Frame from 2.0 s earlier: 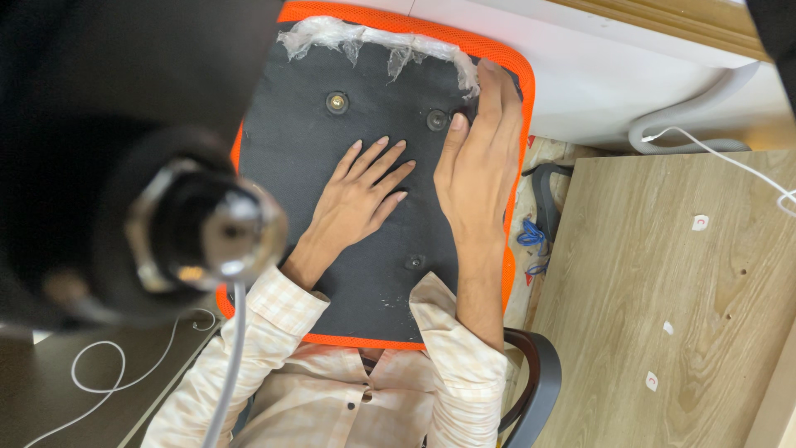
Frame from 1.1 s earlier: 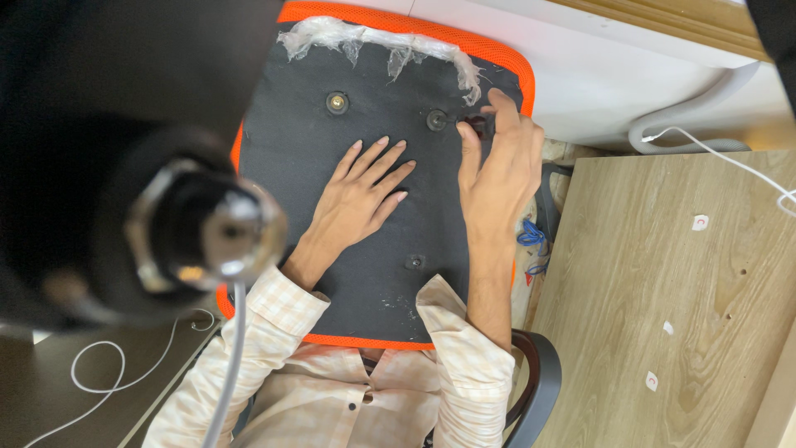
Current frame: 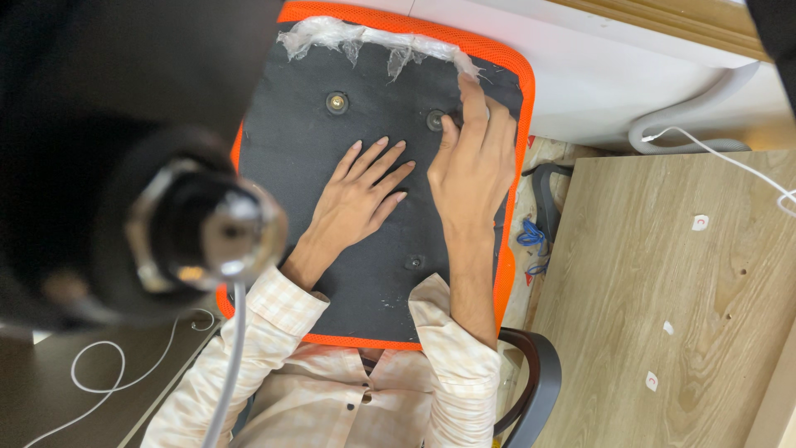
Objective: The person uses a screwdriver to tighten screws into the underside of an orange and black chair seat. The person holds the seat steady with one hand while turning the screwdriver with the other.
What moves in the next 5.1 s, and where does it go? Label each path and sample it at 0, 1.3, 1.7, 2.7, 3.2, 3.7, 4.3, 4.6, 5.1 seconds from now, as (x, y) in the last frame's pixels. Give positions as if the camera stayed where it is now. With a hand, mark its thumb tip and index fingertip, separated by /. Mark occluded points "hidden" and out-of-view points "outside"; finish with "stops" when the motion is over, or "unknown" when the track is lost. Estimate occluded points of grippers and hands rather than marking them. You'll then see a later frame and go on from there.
black and red screwdriver: (455, 122) (472, 120) (479, 118) (468, 121) (462, 122) (452, 127) (456, 128) (449, 130) (463, 127)
right hand: (445, 114)/(468, 81) (456, 119)/(486, 90) (465, 115)/(494, 84) (429, 118)/(453, 87) (444, 125)/(466, 95) (442, 128)/(458, 100) (442, 129)/(470, 102) (433, 128)/(453, 103) (451, 127)/(470, 104)

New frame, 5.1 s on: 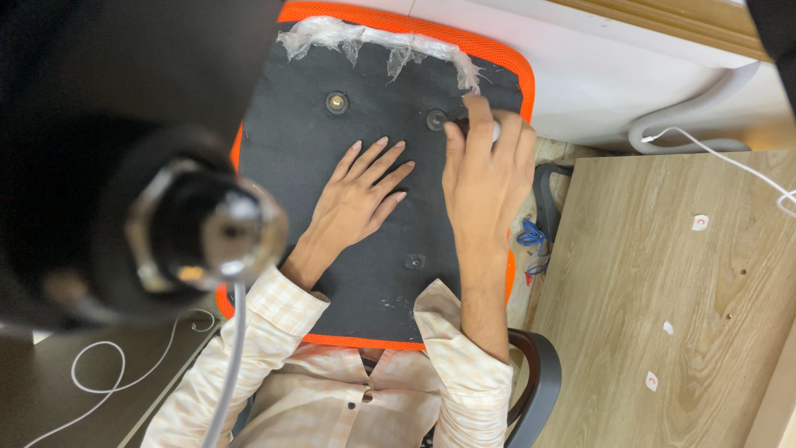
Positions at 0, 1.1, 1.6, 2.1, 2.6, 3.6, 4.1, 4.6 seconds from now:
right hand: (451, 127)/(470, 104) (444, 127)/(468, 110) (470, 134)/(491, 108) (465, 133)/(481, 107) (450, 132)/(471, 108) (447, 130)/(469, 104) (448, 129)/(468, 107) (439, 127)/(458, 109)

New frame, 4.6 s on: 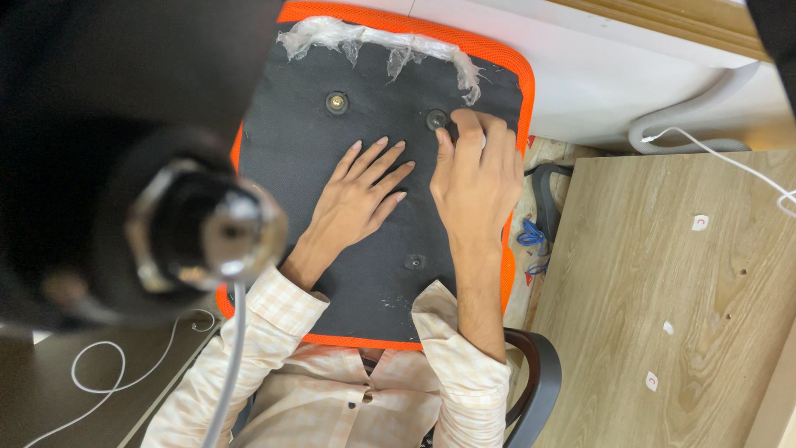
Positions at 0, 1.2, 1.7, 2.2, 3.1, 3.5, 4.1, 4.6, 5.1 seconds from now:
black and red screwdriver: (454, 131) (456, 134) (454, 131) (450, 129) (464, 134) (455, 133) (447, 132) (468, 135) (444, 155)
right hand: (439, 126)/(458, 108) (442, 130)/(464, 114) (442, 137)/(458, 109) (441, 139)/(456, 108) (446, 133)/(483, 113) (438, 132)/(469, 111) (433, 142)/(444, 108) (456, 135)/(481, 108) (435, 154)/(456, 156)

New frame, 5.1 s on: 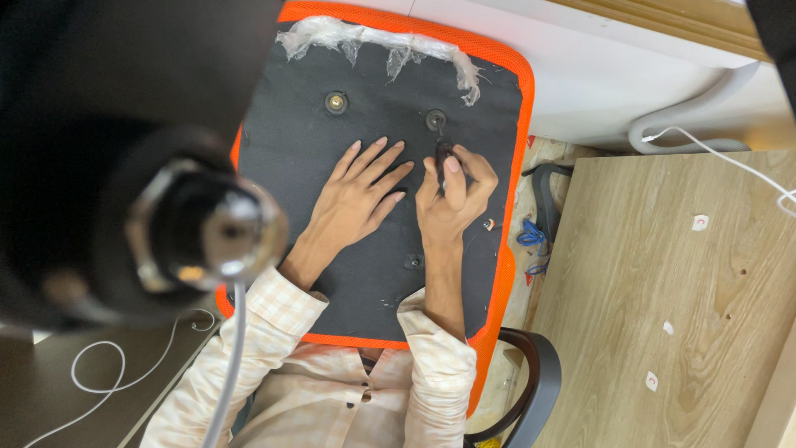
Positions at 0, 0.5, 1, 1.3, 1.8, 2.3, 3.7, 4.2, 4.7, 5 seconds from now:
black and red screwdriver: (444, 156) (472, 159) (469, 160) (468, 162) (475, 166) (475, 163) (472, 165) (466, 165) (460, 167) (457, 170)
right hand: (435, 154)/(455, 156) (464, 169)/(506, 169) (461, 167)/(506, 166) (462, 171)/(510, 167) (466, 171)/(521, 171) (471, 169)/(516, 168) (464, 175)/(509, 173) (459, 174)/(496, 168) (451, 174)/(489, 176) (450, 170)/(481, 180)

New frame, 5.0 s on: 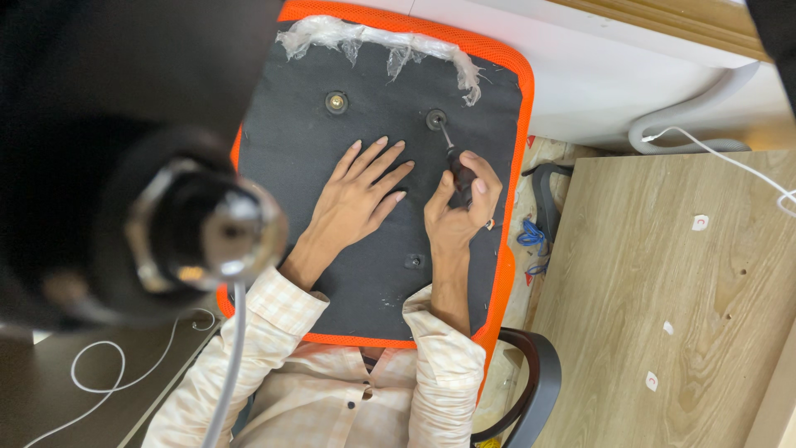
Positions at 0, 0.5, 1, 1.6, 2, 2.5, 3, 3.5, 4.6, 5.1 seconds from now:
black and red screwdriver: (458, 169) (451, 168) (461, 161) (495, 173) (472, 182) (458, 171) (452, 175) (450, 171) stops
left hand: (402, 197)/(409, 164) (402, 197)/(410, 164) (402, 197)/(409, 164) (401, 196)/(409, 165) (402, 193)/(404, 152) (402, 157)/(407, 126) (398, 159)/(404, 125) (394, 157)/(403, 125) (391, 157)/(404, 128) (385, 160)/(403, 129)
right hand: (451, 170)/(482, 179) (445, 171)/(473, 178) (456, 166)/(491, 169) (495, 185)/(546, 186) (474, 193)/(526, 183) (456, 173)/(514, 160) (446, 183)/(504, 170) (446, 177)/(502, 159) (454, 170)/(504, 149) (454, 174)/(506, 149)

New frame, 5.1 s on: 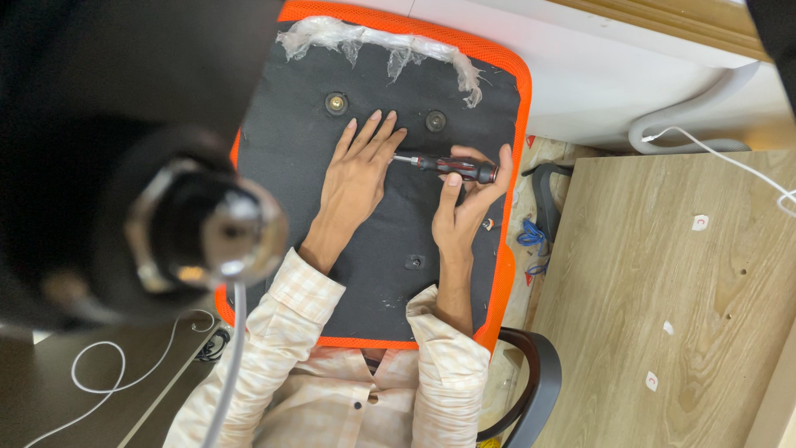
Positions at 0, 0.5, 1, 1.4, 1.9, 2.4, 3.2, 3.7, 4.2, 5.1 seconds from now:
black and red screwdriver: (450, 165) (445, 172) (435, 175) (427, 178) (432, 173) (438, 169) (434, 170) (434, 169) stops
right hand: (452, 173)/(504, 148) (440, 178)/(496, 157) (427, 183)/(485, 165) (419, 180)/(470, 172) (422, 176)/(476, 163) (432, 171)/(487, 153) (427, 175)/(483, 156) (427, 173)/(484, 153) (431, 168)/(488, 144) (426, 166)/(480, 158)

